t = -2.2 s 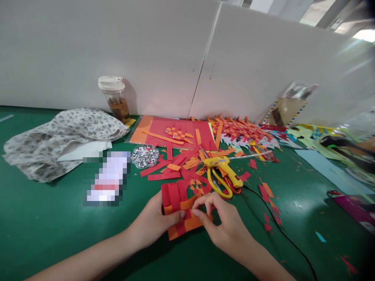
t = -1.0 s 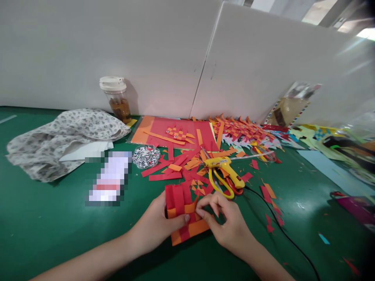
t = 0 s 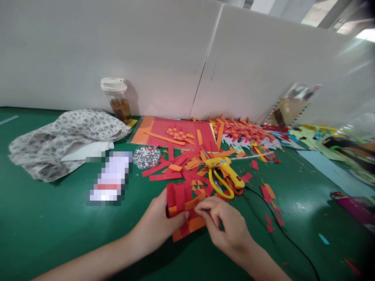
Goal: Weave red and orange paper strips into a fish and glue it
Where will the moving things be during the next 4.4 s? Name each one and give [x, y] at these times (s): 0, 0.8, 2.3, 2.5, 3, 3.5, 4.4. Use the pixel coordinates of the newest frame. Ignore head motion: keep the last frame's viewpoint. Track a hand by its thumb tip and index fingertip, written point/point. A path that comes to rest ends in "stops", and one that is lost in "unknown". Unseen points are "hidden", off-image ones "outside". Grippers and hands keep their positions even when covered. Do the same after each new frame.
yellow hot glue gun: [224, 168] [224, 168] [224, 167] [223, 167] [222, 170] [210, 178] [211, 181]
left hand: [189, 211]/[187, 194] [192, 212]/[188, 190] [187, 205]/[186, 192] [187, 205]/[184, 196] [178, 191]/[178, 193] [175, 192]/[180, 182] [179, 197]/[180, 196]
right hand: [205, 213]/[217, 228] [208, 210]/[220, 226] [229, 174]/[231, 168] [222, 173]/[230, 165] [225, 182]/[236, 171] [220, 189]/[226, 191] [226, 191]/[228, 201]

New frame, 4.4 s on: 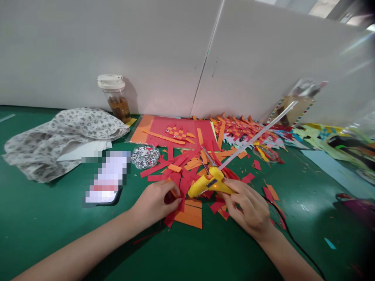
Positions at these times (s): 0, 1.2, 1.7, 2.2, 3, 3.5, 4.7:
yellow hot glue gun: [211, 182] [211, 182] [220, 167] stops
left hand: [178, 199]/[179, 198] [178, 199]/[178, 197] [175, 197]/[180, 180] [180, 198]/[179, 188] [179, 207]/[183, 202] [176, 206]/[185, 197] [184, 226]/[185, 204]
right hand: [227, 193]/[229, 204] [224, 193]/[229, 204] [223, 189]/[225, 185] [208, 219]/[198, 216] [207, 215]/[198, 215] [210, 210]/[210, 215] [224, 185]/[230, 177]

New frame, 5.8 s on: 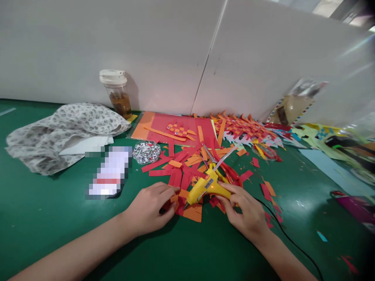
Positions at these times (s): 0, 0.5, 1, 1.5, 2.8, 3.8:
woven red and orange paper piece: [183, 205] [183, 204] [183, 204] [183, 203] [193, 210] [184, 207]
yellow hot glue gun: [209, 185] [210, 186] [208, 185] [214, 177] [207, 162] [243, 165]
left hand: [172, 203]/[178, 198] [174, 203]/[177, 201] [173, 203]/[178, 201] [174, 205]/[178, 201] [228, 178]/[222, 173] [181, 213]/[177, 197]
right hand: [222, 197]/[229, 208] [226, 198]/[229, 212] [221, 198]/[229, 210] [223, 193]/[238, 203] [249, 164]/[246, 167] [231, 176]/[240, 160]

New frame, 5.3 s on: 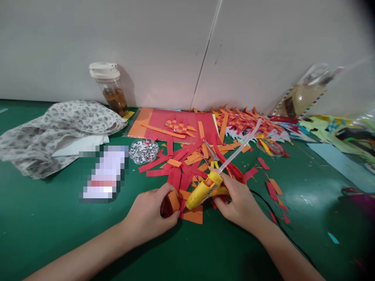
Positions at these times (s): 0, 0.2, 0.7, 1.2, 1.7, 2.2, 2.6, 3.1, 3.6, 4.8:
yellow hot glue gun: [208, 188] [208, 188] [209, 189] [213, 188] [210, 188] [209, 191] [220, 169] stops
left hand: [174, 211]/[174, 200] [175, 211]/[174, 200] [174, 211]/[173, 199] [175, 211]/[173, 197] [175, 211]/[174, 197] [175, 211]/[174, 196] [175, 198]/[177, 200] [172, 198]/[178, 201] [178, 216]/[180, 205] [178, 214]/[179, 206]
right hand: [219, 193]/[210, 170] [218, 192]/[210, 169] [222, 191]/[212, 169] [225, 192]/[215, 170] [221, 192]/[212, 170] [219, 193]/[210, 171] [220, 177]/[227, 158] [198, 217]/[186, 201] [203, 224]/[192, 220] [199, 236]/[186, 214]

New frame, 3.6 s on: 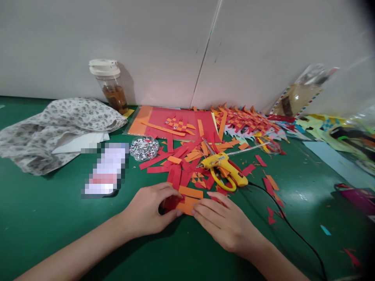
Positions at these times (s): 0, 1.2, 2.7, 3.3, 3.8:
yellow hot glue gun: [221, 165] [221, 165] [212, 152] [204, 161] [200, 163]
left hand: [179, 210]/[181, 200] [179, 209]/[179, 201] [174, 196]/[178, 174] [170, 199]/[176, 197] [170, 198]/[177, 197]
right hand: [204, 218]/[192, 215] [200, 229]/[187, 209] [216, 165]/[222, 151] [211, 171]/[213, 159] [209, 171]/[207, 163]

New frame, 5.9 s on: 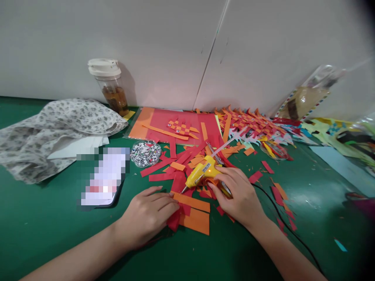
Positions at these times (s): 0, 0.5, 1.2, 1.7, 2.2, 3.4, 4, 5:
woven red and orange paper piece: [186, 209] [186, 209] [180, 208] [181, 208] [187, 210] [186, 209] [176, 167] [168, 177]
yellow hot glue gun: [206, 170] [219, 163] [219, 163] [219, 163] [219, 163] [256, 147] [229, 156] [229, 162]
left hand: [171, 210]/[180, 209] [176, 207]/[170, 207] [175, 209]/[170, 213] [173, 212]/[178, 210] [174, 209]/[180, 207] [180, 208]/[169, 192] [172, 175]/[169, 166] [170, 180]/[168, 174]
right hand: [213, 185]/[212, 181] [218, 193]/[219, 191] [190, 227]/[182, 212] [191, 227]/[185, 216] [217, 220]/[208, 219] [251, 161]/[262, 152] [229, 170]/[233, 163] [242, 186]/[244, 189]

